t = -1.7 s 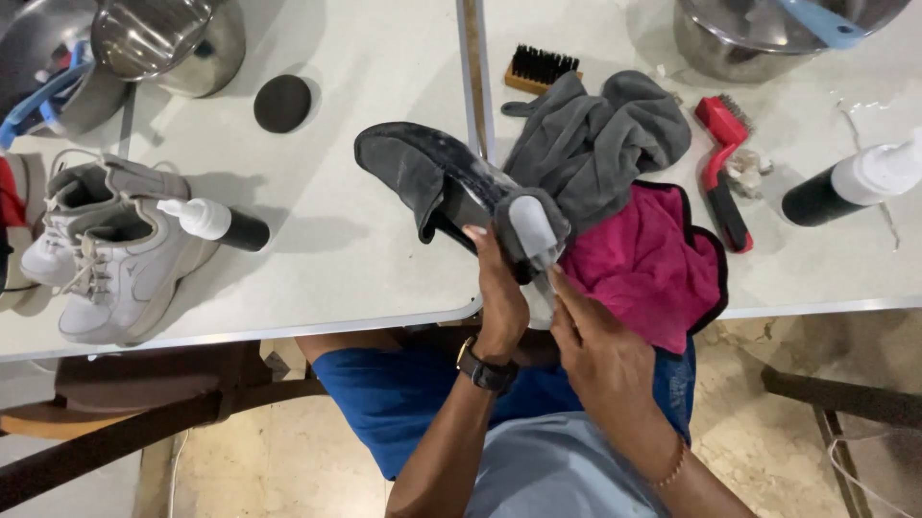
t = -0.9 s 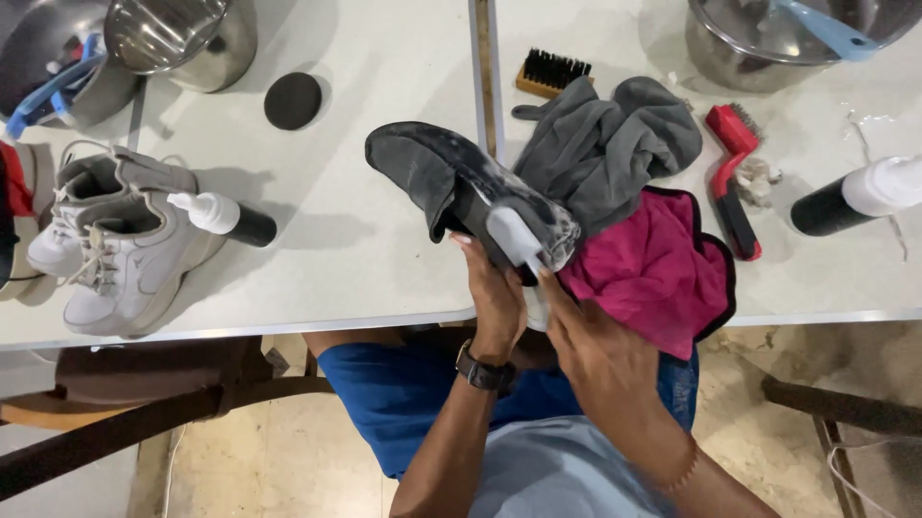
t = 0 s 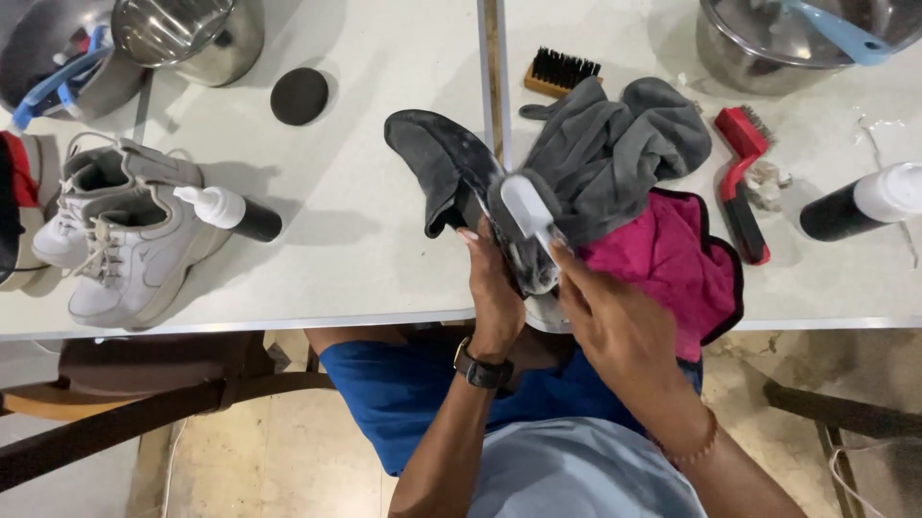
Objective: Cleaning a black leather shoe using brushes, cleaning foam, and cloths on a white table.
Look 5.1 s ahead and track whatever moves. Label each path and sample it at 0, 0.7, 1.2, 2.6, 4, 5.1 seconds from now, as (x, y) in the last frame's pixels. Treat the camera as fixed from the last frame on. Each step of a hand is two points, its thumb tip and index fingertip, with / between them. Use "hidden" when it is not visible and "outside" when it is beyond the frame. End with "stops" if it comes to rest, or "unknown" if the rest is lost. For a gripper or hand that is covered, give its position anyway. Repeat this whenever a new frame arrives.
black leather loafer: (470, 187) (474, 185) (476, 185) (488, 180) (472, 144) (467, 150)
pale blue handled brush with grey head: (550, 246) (554, 275) (532, 250) (575, 259) (556, 235) (557, 256)
left hand: (462, 224)/(497, 185) (457, 221)/(494, 193) (458, 219)/(473, 200) (447, 207)/(496, 196) (412, 178)/(462, 143) (403, 177)/(464, 145)
right hand: (565, 286)/(554, 248) (534, 261)/(528, 217) (570, 298)/(554, 259) (594, 293)/(584, 260) (567, 274)/(562, 231) (562, 288)/(558, 251)

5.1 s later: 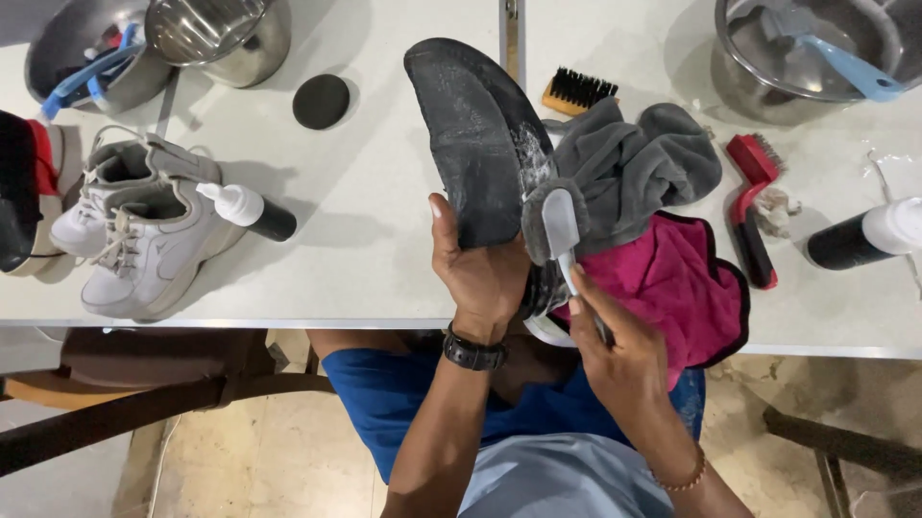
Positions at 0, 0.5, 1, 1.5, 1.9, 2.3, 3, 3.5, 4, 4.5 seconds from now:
black leather loafer: (490, 165) (500, 164) (537, 172) (558, 199) (564, 207) (560, 211) (554, 204) (525, 205) (511, 198) (516, 195)
pale blue handled brush with grey head: (571, 272) (577, 243) (638, 211) (648, 213) (668, 193) (661, 203) (652, 183) (603, 217) (575, 278) (582, 267)
left hand: (427, 188)/(487, 161) (425, 188)/(494, 159) (467, 200)/(528, 171) (500, 223)/(532, 188) (521, 244)/(536, 217) (514, 241)/(536, 212) (509, 228)/(528, 197) (465, 219)/(510, 180) (440, 210)/(494, 172) (437, 202)/(490, 172)
right hand: (574, 304)/(571, 267) (585, 278)/(584, 238) (637, 242)/(637, 200) (650, 264)/(657, 205) (663, 252)/(674, 197) (661, 247)/(668, 195) (656, 233)/(660, 181) (608, 264)/(611, 217) (583, 318)/(581, 283) (590, 302)/(590, 267)

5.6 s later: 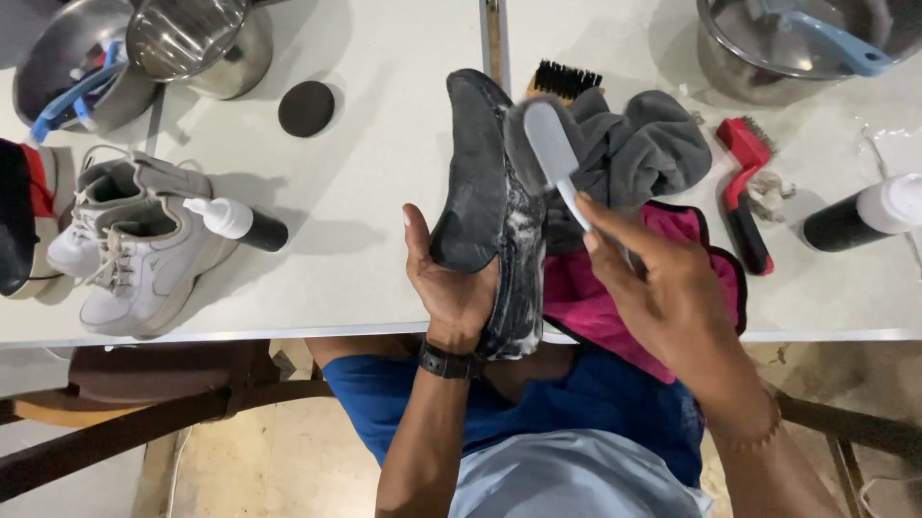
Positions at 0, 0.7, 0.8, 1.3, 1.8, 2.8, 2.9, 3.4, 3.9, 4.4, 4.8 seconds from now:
black leather loafer: (494, 213) (534, 217) (527, 218) (535, 220) (536, 222) (513, 215) (496, 211) (483, 210) (488, 215) (495, 219) (498, 219)
pale blue handled brush with grey head: (573, 204) (609, 179) (607, 198) (604, 181) (614, 159) (625, 231) (656, 207) (643, 39) (657, 91) stops
pink cloth with black trim: (612, 295) (612, 295) (612, 295) (612, 295) (612, 295) (612, 295) (612, 295) (612, 295) (612, 295) (612, 295) (721, 259)
left hand: (410, 211)/(468, 184) (455, 222)/(509, 189) (453, 220)/(509, 187) (465, 221)/(517, 193) (468, 220)/(518, 190) (424, 200)/(485, 179) (402, 197)/(461, 175) (394, 207)/(447, 177) (400, 208)/(461, 176) (400, 210)/(462, 187) (414, 207)/(469, 181)
right hand: (591, 253)/(582, 200) (617, 226)/(613, 181) (619, 243)/(618, 202) (613, 224)/(611, 184) (623, 205)/(621, 158) (631, 249)/(625, 207) (654, 234)/(651, 188) (647, 68)/(651, 86) (635, 120)/(659, 92) (646, 258)/(666, 262) (794, 224)/(786, 227)

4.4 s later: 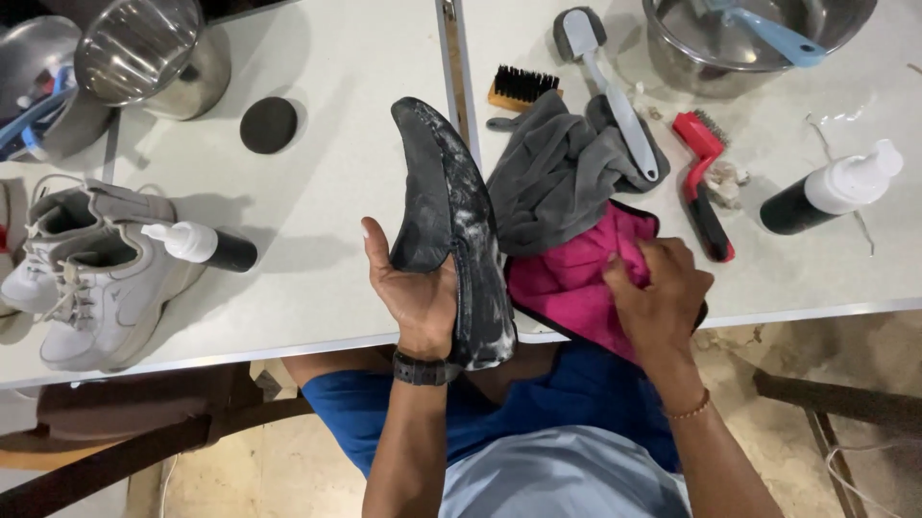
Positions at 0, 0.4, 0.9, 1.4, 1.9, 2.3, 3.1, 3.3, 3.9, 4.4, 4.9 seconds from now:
pink cloth with black trim: (594, 281) (662, 258) (606, 242) (667, 219) (481, 125) (491, 145) (503, 168) (515, 218) (491, 157) (522, 272) (510, 223)
left hand: (359, 225)/(420, 197) (372, 220)/(427, 190) (372, 225)/(425, 197) (377, 226)/(433, 199) (394, 226)/(453, 198) (383, 224)/(448, 200) (379, 226)/(452, 200) (377, 229)/(443, 202) (385, 233)/(443, 207) (369, 236)/(431, 206) (363, 234)/(428, 204)
right hand: (610, 255)/(630, 258) (740, 215)/(733, 218) (554, 283)/(633, 221) (679, 253)/(686, 269) (466, 152)/(471, 98) (474, 178)/(475, 159) (490, 211)/(498, 198) (491, 258)/(503, 248) (483, 168)/(492, 159) (495, 327)/(487, 293) (478, 261)/(480, 234)

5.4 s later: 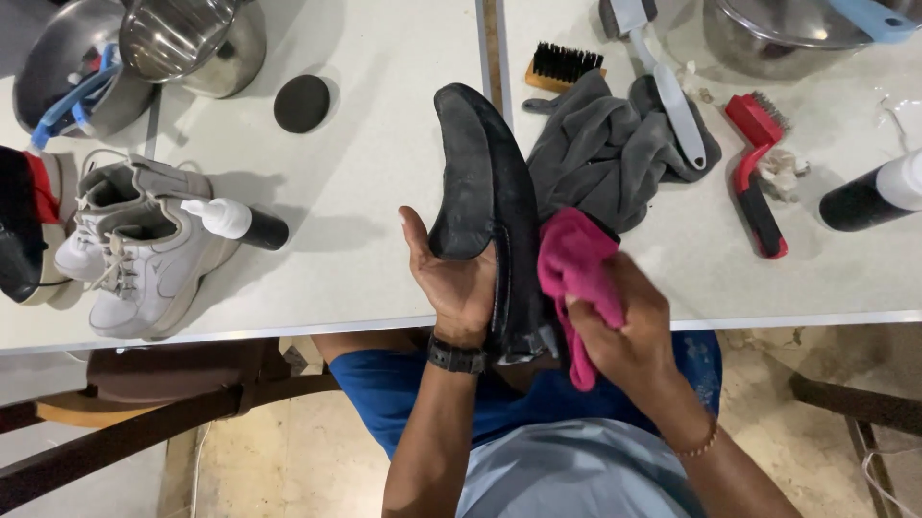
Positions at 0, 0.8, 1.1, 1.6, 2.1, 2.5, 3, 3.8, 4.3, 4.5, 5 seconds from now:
black leather loafer: (496, 223) (497, 211) (510, 181) (502, 201) (525, 195) (529, 204) (520, 195) (504, 190) (497, 193) (498, 197) (488, 199)
pink cloth with black trim: (579, 276) (590, 283) (563, 202) (572, 224) (566, 295) (617, 263) (655, 288) (610, 219) (609, 192) (613, 181) (594, 229)
left hand: (394, 212)/(455, 188) (398, 197)/(455, 169) (436, 150)/(490, 128) (522, 212)/(529, 202) (484, 222)/(527, 200) (559, 251)/(550, 288) (530, 199)/(551, 195) (519, 196)/(544, 193) (508, 193)/(533, 183) (490, 204)/(518, 185) (484, 214)/(508, 197)
right hand: (574, 291)/(573, 276) (582, 293)/(592, 292) (541, 212)/(554, 195) (541, 255)/(555, 238) (547, 345)/(547, 334) (599, 287)/(603, 268) (640, 323)/(659, 299) (574, 250)/(588, 250) (602, 190)/(608, 185) (630, 162)/(611, 180) (586, 236)/(585, 240)

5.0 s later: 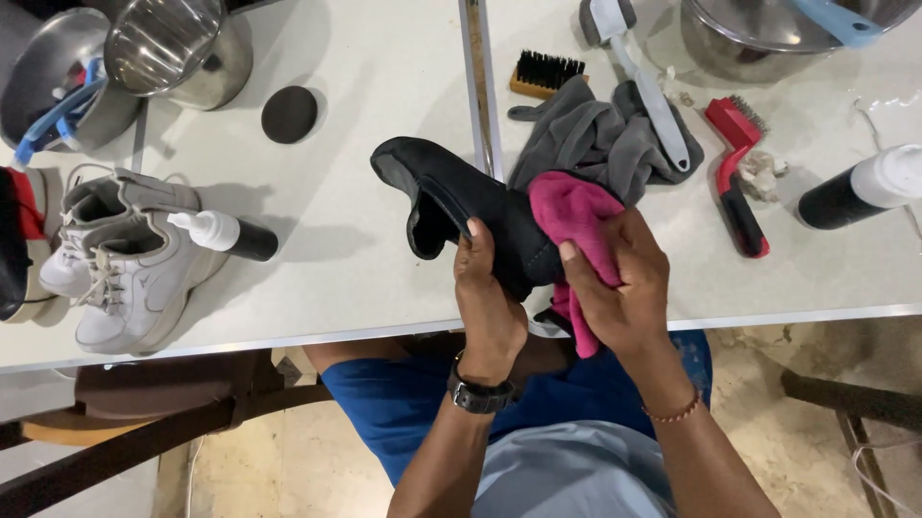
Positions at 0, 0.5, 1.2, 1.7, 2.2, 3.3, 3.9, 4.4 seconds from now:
black leather loafer: (473, 206) (466, 198) (484, 197) (485, 193) (485, 202) (511, 223) (507, 233) (508, 237)
pink cloth with black trim: (576, 233) (576, 239) (611, 271) (597, 241) (598, 237) (582, 251) (571, 164) (577, 169)
left hand: (469, 221)/(493, 203) (474, 217)/(494, 202) (466, 205)/(491, 190) (488, 206)/(506, 191) (469, 209)/(504, 192) (504, 240)/(509, 223) (497, 250)/(520, 225) (477, 245)/(506, 227)
right hand: (569, 241)/(568, 244) (545, 269)/(550, 256) (614, 282)/(617, 271) (559, 278)/(555, 266) (569, 263)/(561, 250) (578, 263)/(583, 227) (546, 164)/(541, 162) (546, 182)/(542, 186)

